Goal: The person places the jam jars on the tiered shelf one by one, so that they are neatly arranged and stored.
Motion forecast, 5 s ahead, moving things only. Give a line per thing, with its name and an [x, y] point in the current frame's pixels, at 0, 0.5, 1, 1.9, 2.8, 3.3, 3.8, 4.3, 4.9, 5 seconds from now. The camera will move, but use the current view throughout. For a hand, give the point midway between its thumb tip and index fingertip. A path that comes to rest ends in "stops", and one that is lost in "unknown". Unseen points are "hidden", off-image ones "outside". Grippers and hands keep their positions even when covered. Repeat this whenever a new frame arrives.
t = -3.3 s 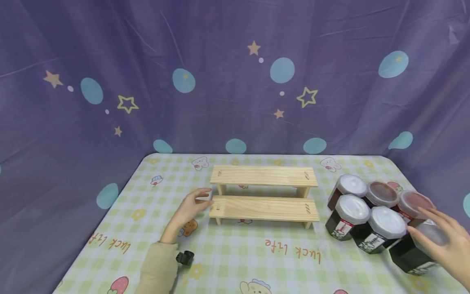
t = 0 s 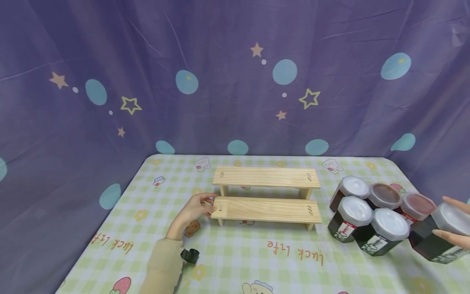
dark jam jar with white lid: [441, 234] [444, 221] [408, 205] [355, 181] [305, 171] [284, 168] [266, 166] [251, 164] [239, 162] [239, 161]
right hand: [432, 210] [429, 194] unknown

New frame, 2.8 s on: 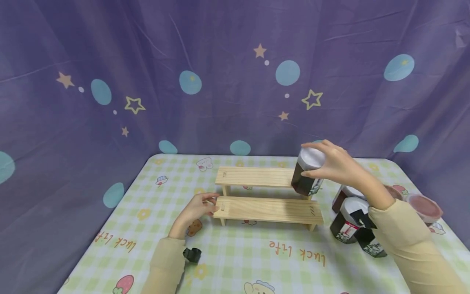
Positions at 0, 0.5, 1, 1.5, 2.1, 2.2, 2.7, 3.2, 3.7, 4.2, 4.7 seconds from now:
dark jam jar with white lid: [308, 171] [286, 168] [269, 166] [254, 164] [242, 162] stops
right hand: [297, 160] [275, 157] [256, 155] [240, 152] [228, 149] [227, 149] [225, 148] [228, 148] [242, 150] [255, 157] [270, 170]

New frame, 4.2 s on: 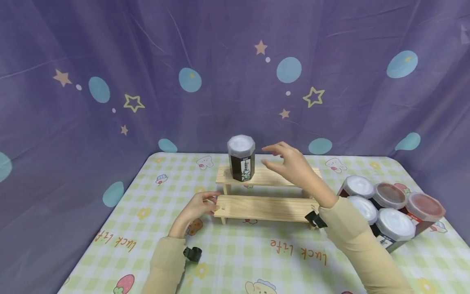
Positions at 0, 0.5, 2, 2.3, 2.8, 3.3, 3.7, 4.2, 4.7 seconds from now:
right hand: [256, 156] [271, 169] [345, 196] [357, 201] [374, 210] [383, 217] [387, 220] [384, 222] [381, 221]

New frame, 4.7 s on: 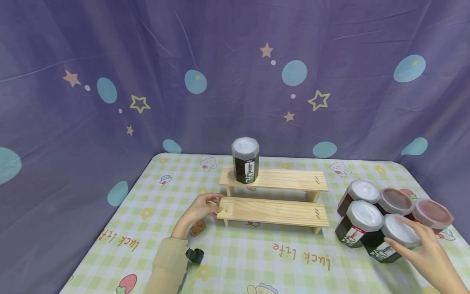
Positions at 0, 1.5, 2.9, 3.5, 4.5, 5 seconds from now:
dark jam jar with white lid: [391, 238] [392, 239] [421, 226] [416, 209] [362, 186] [339, 179]
right hand: [387, 226] [386, 226] [418, 210] [411, 188] [355, 170] [332, 165]

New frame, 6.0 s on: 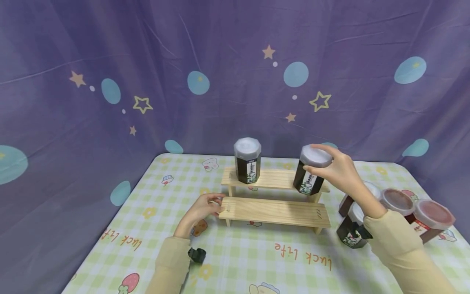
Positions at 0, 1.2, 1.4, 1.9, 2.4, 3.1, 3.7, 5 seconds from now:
dark jam jar with white lid: [312, 170] [285, 164] [283, 164] [277, 162] stops
right hand: [303, 156] [275, 150] [272, 151] [266, 150] [267, 151] [282, 153] [295, 159] [332, 188]

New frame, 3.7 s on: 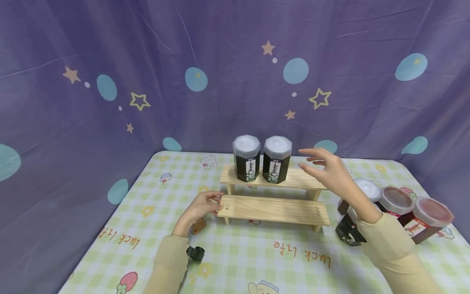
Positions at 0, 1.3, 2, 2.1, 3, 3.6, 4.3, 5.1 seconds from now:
dark jam jar with white lid and red-edged label: [352, 226] [352, 226] [352, 226] [352, 226] [352, 226] [362, 223] stops
right hand: [294, 158] [332, 187] [351, 202] [353, 204] [359, 213] [355, 215] stops

